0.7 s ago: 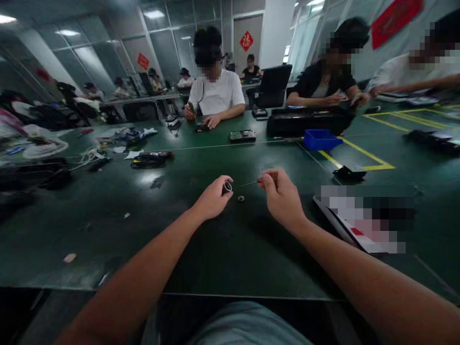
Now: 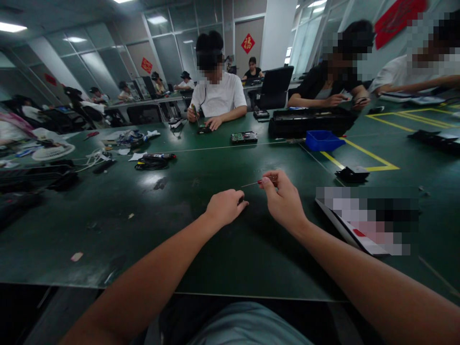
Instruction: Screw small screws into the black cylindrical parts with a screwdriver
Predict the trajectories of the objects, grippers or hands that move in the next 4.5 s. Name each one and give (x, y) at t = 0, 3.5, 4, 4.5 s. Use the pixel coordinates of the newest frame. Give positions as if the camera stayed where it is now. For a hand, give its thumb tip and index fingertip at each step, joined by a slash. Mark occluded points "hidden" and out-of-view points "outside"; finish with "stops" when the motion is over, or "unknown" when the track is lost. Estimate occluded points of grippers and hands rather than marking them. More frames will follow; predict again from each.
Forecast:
right hand: (264, 178)/(261, 178) (257, 182)/(255, 184) stops

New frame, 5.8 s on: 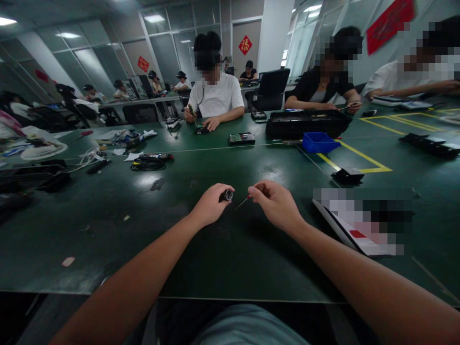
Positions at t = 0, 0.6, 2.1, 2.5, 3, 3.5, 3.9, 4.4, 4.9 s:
small red-handled screwdriver: (249, 197) (252, 186) (253, 191) (255, 185) (256, 185) (255, 187) (252, 188) (253, 190) (252, 186)
left hand: (229, 200)/(235, 193) (232, 198)/(234, 187) (232, 200)/(236, 188) (234, 197)/(237, 183) (236, 199)/(238, 187) (235, 200)/(237, 188) (232, 198)/(235, 185) (233, 199)/(236, 187) (233, 196)/(234, 183)
right hand: (250, 188)/(250, 194) (258, 181)/(256, 181) (258, 183)/(251, 189) (264, 174)/(259, 180) (266, 175)/(261, 179) (259, 177)/(257, 188) (255, 186)/(252, 188) (257, 184)/(253, 180) (258, 180)/(256, 184)

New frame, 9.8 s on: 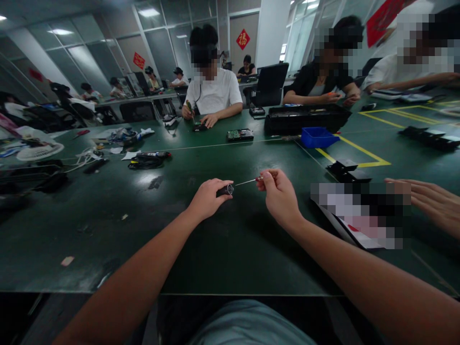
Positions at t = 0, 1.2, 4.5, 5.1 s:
small red-handled screwdriver: (257, 179) (256, 181) (249, 187) (249, 187)
black cylindrical part: (226, 191) (214, 181) hidden hidden
left hand: (230, 196)/(234, 183) (223, 181)/(222, 180) unknown
right hand: (264, 172)/(260, 175) (261, 174)/(257, 177) (253, 178)/(251, 183) (253, 178)/(250, 185)

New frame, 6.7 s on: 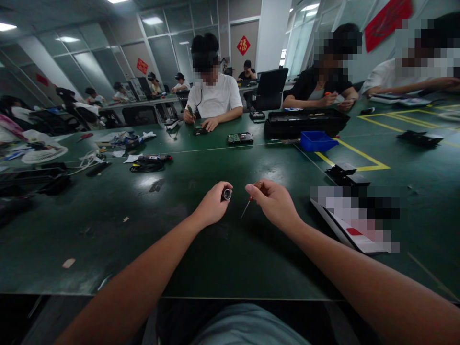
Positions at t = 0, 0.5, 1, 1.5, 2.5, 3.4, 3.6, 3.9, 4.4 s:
small red-handled screwdriver: (250, 199) (250, 184) (250, 185) (251, 190) (248, 191) (247, 191) (248, 188) (252, 184) (257, 182)
right hand: (246, 185)/(252, 197) (258, 178)/(253, 177) (255, 180)/(251, 179) (252, 180)/(261, 200) (248, 195)/(244, 190) (251, 188)/(245, 191) (251, 185)/(250, 184) (261, 175)/(256, 180) (265, 174)/(262, 179)

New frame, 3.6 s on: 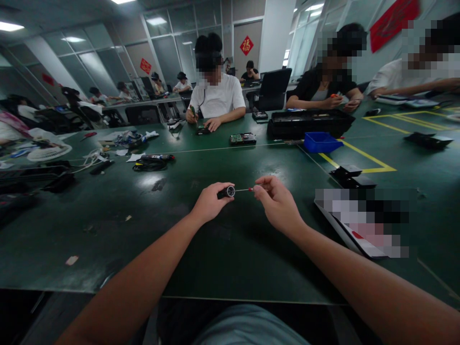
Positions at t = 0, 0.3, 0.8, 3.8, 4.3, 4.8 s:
small red-handled screwdriver: (252, 189) (255, 185) (260, 182) stops
right hand: (255, 186)/(253, 185) (265, 176)/(259, 181) (269, 174)/(265, 179) (270, 177)/(264, 176) stops

